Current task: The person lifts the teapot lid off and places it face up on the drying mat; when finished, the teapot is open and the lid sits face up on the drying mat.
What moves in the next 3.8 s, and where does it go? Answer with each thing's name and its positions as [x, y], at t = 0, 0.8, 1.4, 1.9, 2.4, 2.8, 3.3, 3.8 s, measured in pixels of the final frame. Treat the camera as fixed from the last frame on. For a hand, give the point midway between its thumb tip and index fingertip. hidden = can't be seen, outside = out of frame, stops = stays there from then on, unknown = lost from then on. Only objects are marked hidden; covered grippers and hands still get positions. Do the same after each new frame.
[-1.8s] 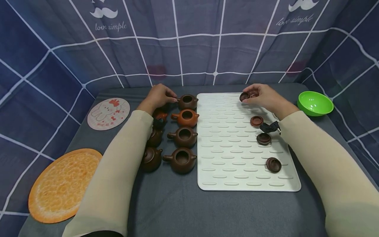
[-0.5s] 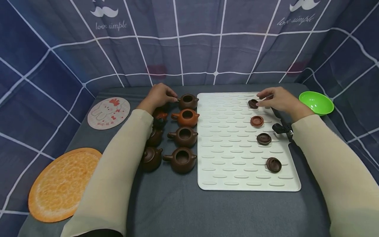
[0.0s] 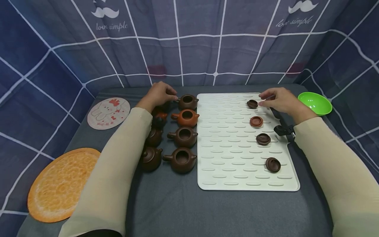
left hand: [175, 95] [162, 105] [132, 145] [133, 157] [133, 160] stops
right hand: [259, 99] [212, 111] [150, 152] [139, 156] [142, 155] [141, 156] [138, 160] [137, 159]

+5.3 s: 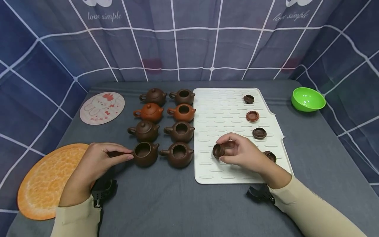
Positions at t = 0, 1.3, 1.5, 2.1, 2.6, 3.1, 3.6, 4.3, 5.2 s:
brown teapot lid: [218, 151] [224, 156] stops
dark brown teapot lid: [144, 128] [144, 128] [144, 128] [144, 128] [144, 128] [144, 128] [143, 129] [144, 128] [156, 116]
left hand: [130, 156] [129, 155] [130, 155] [129, 149] [128, 127] stops
right hand: [219, 154] [224, 156] [226, 155] [227, 150] [210, 138] [154, 127] [136, 126] [136, 126] [151, 115]

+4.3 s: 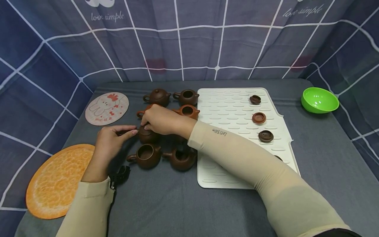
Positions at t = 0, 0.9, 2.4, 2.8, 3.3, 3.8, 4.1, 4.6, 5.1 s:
dark brown teapot lid: [146, 130] [158, 119] [225, 132] [224, 136] stops
left hand: [133, 129] [133, 129] [133, 129] [133, 129] [133, 129] [133, 129] [133, 129] [135, 129] [132, 116]
right hand: [139, 128] [152, 118] [222, 134] [221, 139] [223, 138] [222, 135] [219, 132] [203, 126] [186, 122]

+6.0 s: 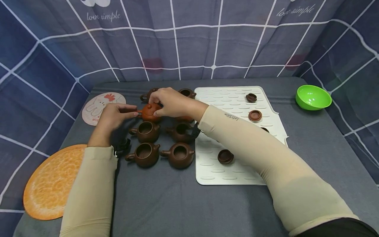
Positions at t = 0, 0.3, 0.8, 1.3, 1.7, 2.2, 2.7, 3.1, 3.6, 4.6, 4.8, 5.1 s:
orange-red teapot lid: [150, 109] [149, 109] [147, 110] [143, 108] [156, 100] [193, 81] [222, 91] [221, 108] [218, 115] stops
right hand: [148, 109] [143, 105] [143, 109] [138, 106] [151, 93] [192, 76] [217, 93] [218, 110] [216, 115] [218, 111] [217, 109] [212, 105]

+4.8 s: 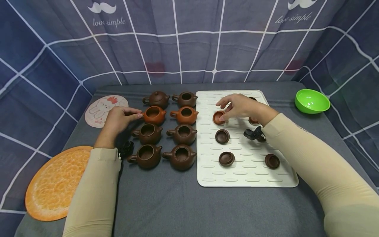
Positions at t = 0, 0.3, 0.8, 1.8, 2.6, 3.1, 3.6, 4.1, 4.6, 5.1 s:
dark brown teapot lid: [158, 95] [158, 95] [158, 95] [158, 95] [155, 97] [162, 92] [191, 80] [216, 86] [217, 100] [218, 100]
left hand: [138, 113] [139, 113] [136, 111] [144, 97] stops
right hand: [218, 112] [213, 108] [197, 106] [153, 91] [149, 92] [157, 88] [188, 75] [213, 87] [214, 101] [215, 101]

